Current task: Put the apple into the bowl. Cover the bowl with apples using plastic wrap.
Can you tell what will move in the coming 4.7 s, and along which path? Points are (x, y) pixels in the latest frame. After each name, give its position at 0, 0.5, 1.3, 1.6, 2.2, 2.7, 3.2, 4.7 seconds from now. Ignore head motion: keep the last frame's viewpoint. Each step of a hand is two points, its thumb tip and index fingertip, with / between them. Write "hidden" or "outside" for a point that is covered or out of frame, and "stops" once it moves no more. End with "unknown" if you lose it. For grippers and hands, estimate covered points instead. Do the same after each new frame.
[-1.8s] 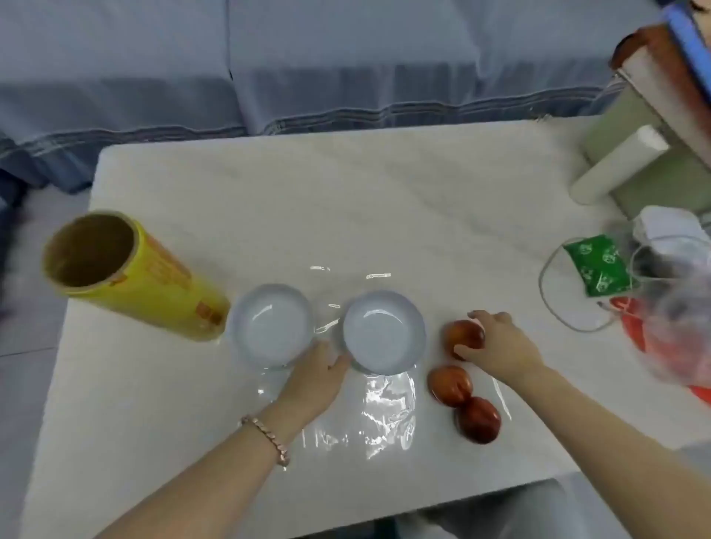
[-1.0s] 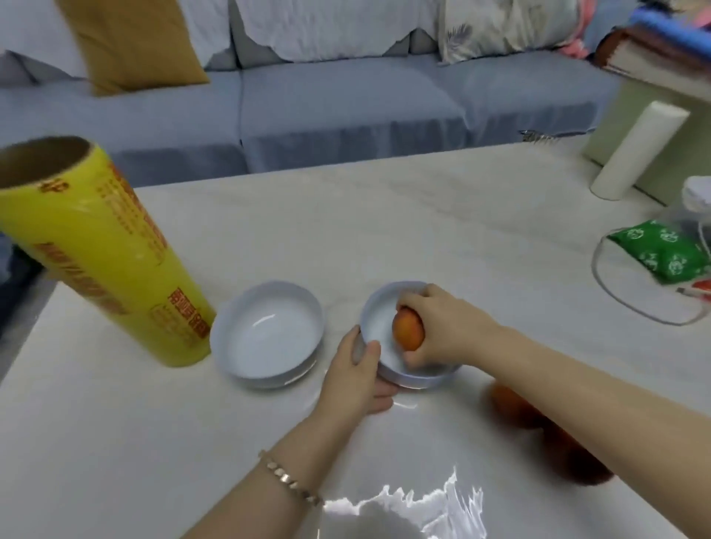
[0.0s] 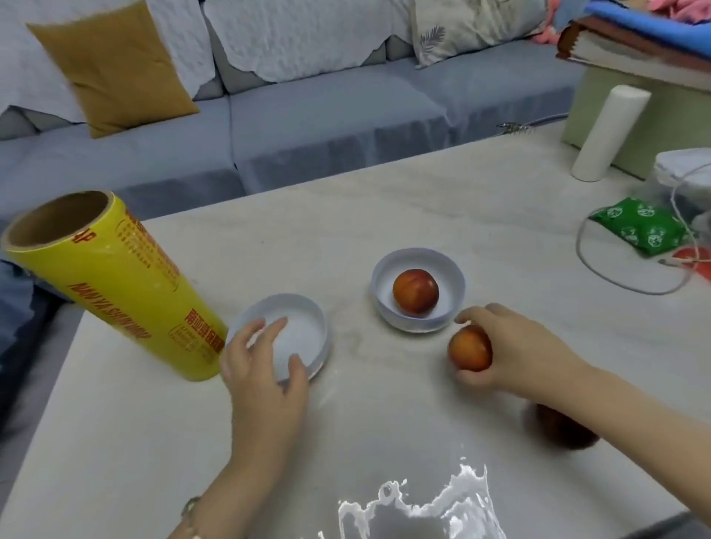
red-orange apple: (471, 348) (313, 342) (318, 399) (317, 399) (312, 400) (307, 404) stops
dark red apple: (567, 426) (567, 426) (554, 417) (550, 414) (349, 383) (353, 384) (359, 393) (359, 393)
pale blue bowl: (280, 337) (285, 352) (339, 395) stops
yellow plastic wrap roll: (128, 289) (128, 289) (128, 289) (128, 289) (128, 289) (128, 289) (143, 293) (240, 438)
left hand: (293, 352)/(278, 322) (247, 380)/(239, 350) (336, 415)/(341, 397) (325, 414)/(335, 387) (326, 414)/(334, 385) (295, 400)/(299, 364) (193, 312)/(114, 284) (257, 424)/(195, 337)
right hand: (453, 370)/(446, 318) (303, 376)/(285, 312) (457, 396)/(447, 358) (539, 447)/(524, 396) (350, 393)/(329, 365) (343, 412)/(322, 351) (303, 364)/(289, 352) (287, 351)/(280, 364)

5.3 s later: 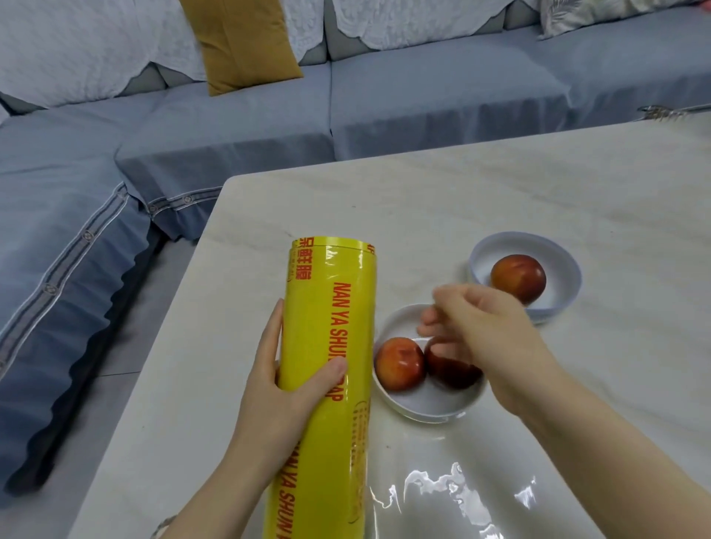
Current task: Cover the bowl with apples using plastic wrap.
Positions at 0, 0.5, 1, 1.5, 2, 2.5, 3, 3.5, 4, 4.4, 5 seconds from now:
yellow plastic wrap roll: (324, 389) (336, 390) (336, 388) (345, 385) (363, 359) (381, 323) (379, 328) (376, 325) (406, 320) (391, 304) (393, 300)
clear plastic wrap sheet: hidden hidden (406, 346) (434, 304) (415, 319) (450, 277) (449, 311) (447, 308) (465, 325) (456, 324) (462, 309)
left hand: (350, 361)/(291, 290) (361, 381)/(302, 293) (378, 387)/(314, 289) (394, 358)/(315, 274) (393, 290)/(324, 247) (415, 280)/(356, 231) (410, 285)/(362, 237) (407, 282)/(358, 234) (443, 304)/(384, 233) (396, 296)/(371, 246) (391, 284)/(373, 251)
right hand: (426, 284)/(420, 298) (385, 318)/(379, 338) (408, 308)/(406, 323) (414, 310)/(425, 298) (386, 323)/(396, 344) (443, 274)/(447, 294) (427, 325)/(434, 332) (441, 301)/(451, 315) (451, 299)/(455, 313) (456, 359)/(433, 362) (468, 309)/(475, 320)

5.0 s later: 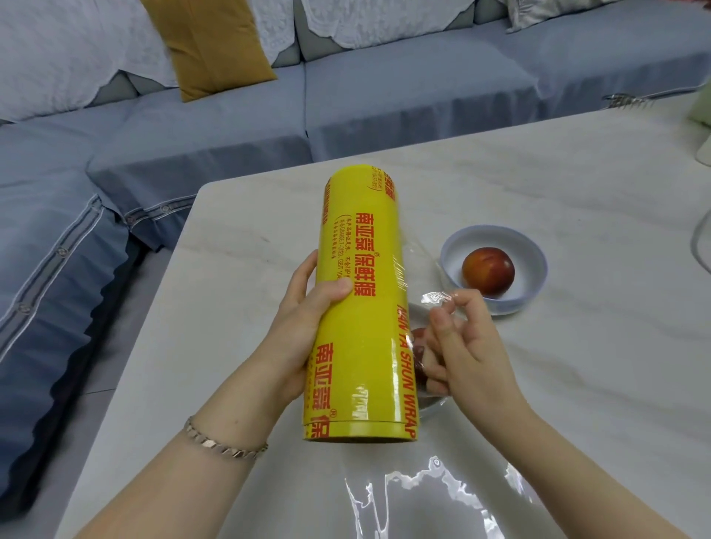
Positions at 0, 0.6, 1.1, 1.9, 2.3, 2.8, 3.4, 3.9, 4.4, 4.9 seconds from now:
yellow plastic wrap roll: (361, 300) (343, 285) (351, 293) (351, 289) (361, 308) (361, 331) (373, 347) (399, 342) (385, 346) (341, 362)
clear plastic wrap sheet: (423, 306) (414, 330) (407, 318) (405, 332) (416, 349) (413, 368) (434, 339) (459, 296) (470, 333) (421, 351)
left hand: (353, 286)/(339, 253) (350, 274)/(316, 228) (354, 277)/(317, 236) (379, 298)/(339, 186) (389, 318)/(347, 213) (385, 346)/(354, 240) (425, 361)/(345, 259) (419, 318)/(399, 293) (424, 310)/(366, 277) (394, 324)/(324, 245)
right hand: (429, 305)/(436, 316) (419, 375)/(406, 375) (418, 340)/(421, 356) (416, 270)/(393, 284) (448, 278)/(443, 280) (434, 269)/(428, 279) (458, 258)/(441, 248) (468, 247)/(450, 235) (504, 259)/(486, 263) (468, 299)/(457, 310)

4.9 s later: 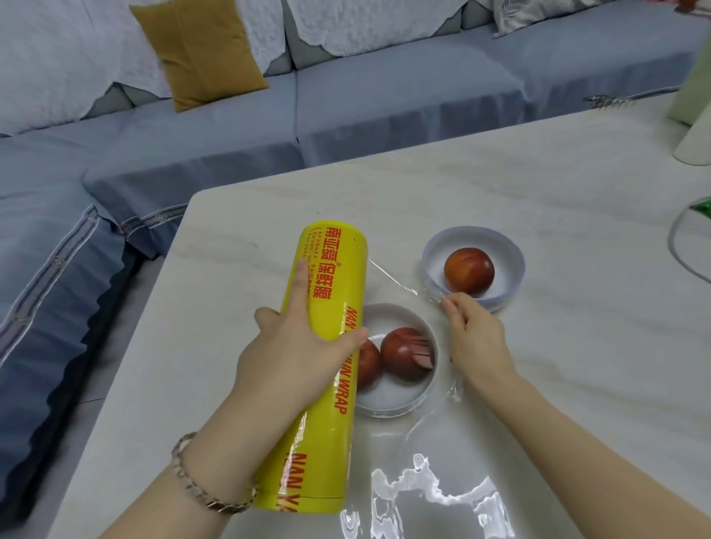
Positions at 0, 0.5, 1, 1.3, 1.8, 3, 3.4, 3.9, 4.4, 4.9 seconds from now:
pale blue bowl: (386, 360) (386, 360) (371, 362) (372, 366) (368, 364) (377, 354) stops
yellow plastic wrap roll: (319, 361) (321, 360) (314, 362) (318, 360) (288, 398) (281, 400) (280, 402) (273, 394) stops
clear plastic wrap sheet: (402, 350) (399, 358) (392, 360) (394, 362) (375, 370) (373, 370) (381, 371) (375, 366) (373, 364) (366, 365)
left hand: (370, 323)/(301, 248) (372, 318)/(307, 251) (338, 305)/(298, 256) (346, 322)/(313, 280) (303, 343)/(251, 318) (303, 332)/(250, 303) (294, 305)/(254, 276) (282, 307)/(249, 279) (284, 307)/(298, 278) (285, 306)/(293, 279)
right hand: (447, 298)/(437, 309) (422, 310)/(439, 323) (432, 329)/(433, 365) (436, 332)/(436, 365) (433, 326)/(436, 356) (311, 304)/(316, 267) (297, 317)/(308, 307) (304, 311)/(299, 310) (331, 296)/(309, 296) (314, 305)/(319, 293)

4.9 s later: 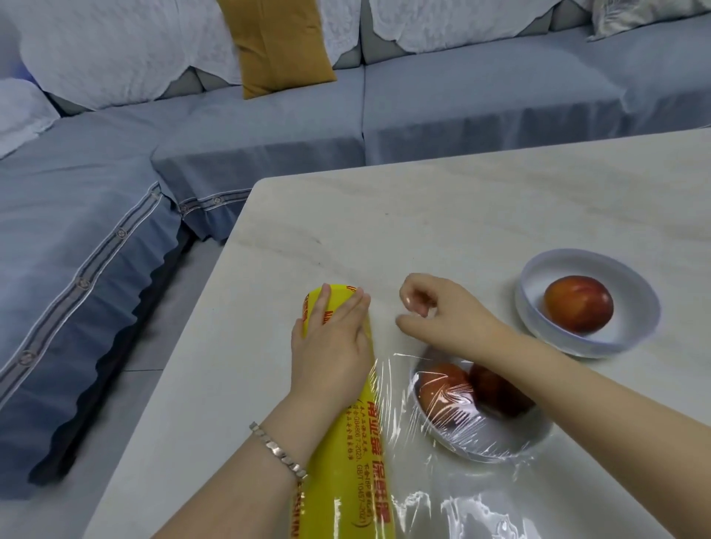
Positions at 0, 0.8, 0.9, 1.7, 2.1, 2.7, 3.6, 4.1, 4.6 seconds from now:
yellow plastic wrap roll: (341, 413) (334, 420) (333, 419) (331, 427) (331, 427) (332, 424) (325, 425) (322, 385) (292, 390)
clear plastic wrap sheet: (455, 402) (453, 419) (452, 421) (456, 396) (466, 391) (466, 392) (469, 400) (469, 396) (469, 389)
left hand: (360, 317)/(369, 286) (351, 322)/(303, 292) (351, 321)/(303, 292) (354, 328)/(302, 294) (354, 328)/(302, 294) (356, 328)/(304, 295) (361, 375)/(314, 340) (343, 337)/(306, 318) (288, 354)/(285, 338)
right hand: (398, 321)/(408, 309) (363, 390)/(393, 376) (366, 375)/(392, 373) (366, 409)/(356, 398) (358, 455)/(397, 440) (389, 429)/(365, 451) (336, 513)/(384, 495) (371, 411)/(390, 426) (387, 455)/(400, 464)

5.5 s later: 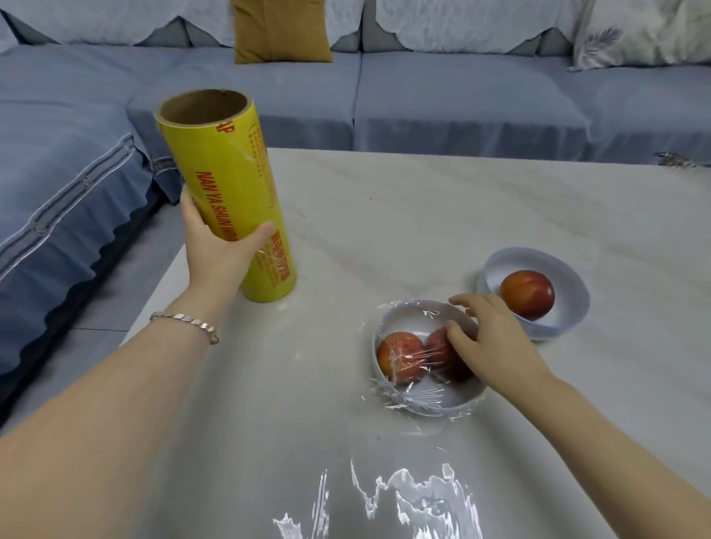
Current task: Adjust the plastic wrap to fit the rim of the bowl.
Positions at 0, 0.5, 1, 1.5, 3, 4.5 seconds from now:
pale blue bowl: (431, 357) (429, 359) (427, 370) (429, 373) (416, 393) (411, 392)
clear plastic wrap sheet: (428, 358) (428, 361) (424, 372) (424, 376) (417, 378) (412, 396)
left hand: (273, 221)/(197, 178) (405, 355)/(385, 349) (377, 338)/(366, 351) (380, 332)/(385, 350) (385, 300)/(383, 324) (359, 339)/(338, 338)
right hand: (448, 322)/(444, 300) (481, 330)/(472, 322) (429, 317)/(405, 305) (385, 318)/(386, 323) (430, 315)/(475, 332) (418, 315)/(439, 334)

